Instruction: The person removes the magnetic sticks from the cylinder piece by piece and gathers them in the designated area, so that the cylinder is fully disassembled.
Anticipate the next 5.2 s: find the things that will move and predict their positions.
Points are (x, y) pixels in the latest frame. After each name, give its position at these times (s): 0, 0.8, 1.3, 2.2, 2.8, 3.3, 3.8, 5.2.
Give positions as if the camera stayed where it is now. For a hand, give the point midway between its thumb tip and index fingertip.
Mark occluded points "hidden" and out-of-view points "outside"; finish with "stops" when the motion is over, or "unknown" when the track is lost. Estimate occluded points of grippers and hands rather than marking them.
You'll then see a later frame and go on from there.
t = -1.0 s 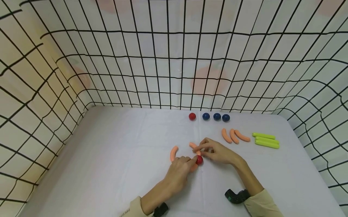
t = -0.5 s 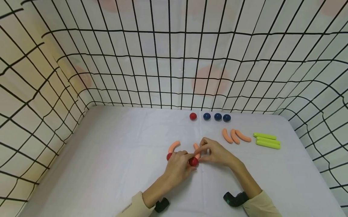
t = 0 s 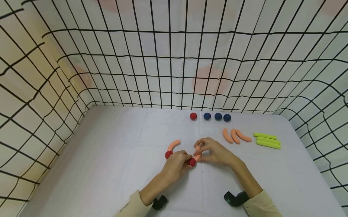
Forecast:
curved peach magnetic stick: (198, 153) (202, 154) (209, 140) (219, 137) stops
curved peach magnetic stick: (173, 144) (174, 144) (174, 144) (182, 146) (185, 147) (188, 148) (193, 150) (194, 150)
red magnetic ball: (169, 155) (168, 154) (169, 154) (174, 155) (177, 155) (178, 154) (182, 153) (184, 152)
red magnetic ball: (192, 162) (191, 163) (192, 162) (195, 169) (196, 172) (195, 173) (192, 176) (188, 175)
left hand: (194, 163) (194, 163) (195, 163) (198, 168) (198, 170) (198, 172) (195, 175) (187, 152)
right hand: (198, 158) (204, 154) (212, 141) (223, 138) (224, 138) (224, 137) (206, 140) (196, 149)

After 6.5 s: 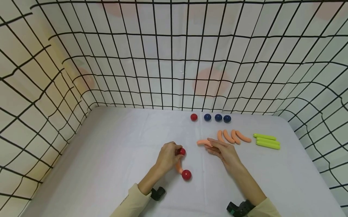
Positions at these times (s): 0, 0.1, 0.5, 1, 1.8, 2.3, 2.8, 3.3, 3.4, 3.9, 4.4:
curved peach magnetic stick: (205, 142) (206, 141) (207, 139) (213, 137) stops
red magnetic ball: (182, 152) (182, 152) (182, 152) (182, 152) (182, 152) (182, 152) (184, 152) (185, 153) (186, 153) (188, 154) (193, 149)
right hand: (211, 140) (212, 139) (214, 139) (218, 136) (217, 140) (216, 140) (218, 139) (216, 139) (211, 139) (191, 154) (194, 148)

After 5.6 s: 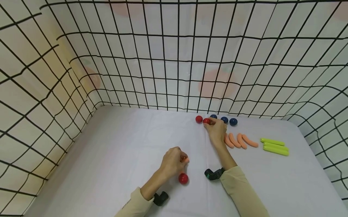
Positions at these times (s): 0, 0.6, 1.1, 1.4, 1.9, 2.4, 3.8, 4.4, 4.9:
curved peach magnetic stick: (184, 163) (185, 162) (186, 163) (185, 164) (186, 164) (192, 155) (196, 158) (197, 157) (205, 140)
red magnetic ball: (183, 178) (182, 178) (182, 178) (182, 178) (179, 178) (185, 163) stops
right hand: (209, 120) (210, 120) (210, 123) (197, 140) (190, 160) (196, 153) (200, 156) (202, 154) (211, 141)

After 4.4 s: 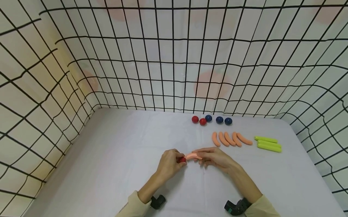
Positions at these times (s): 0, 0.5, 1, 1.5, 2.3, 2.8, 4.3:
curved peach magnetic stick: (193, 156) (201, 139) (209, 137) stops
red magnetic ball: (182, 160) (183, 160) (183, 160) (183, 160) (182, 160) (184, 153) (186, 116)
left hand: (188, 159) (187, 160) (187, 160) (188, 160) (188, 160) (188, 151) (188, 115)
right hand: (198, 152) (207, 139) (215, 137) (214, 141) stops

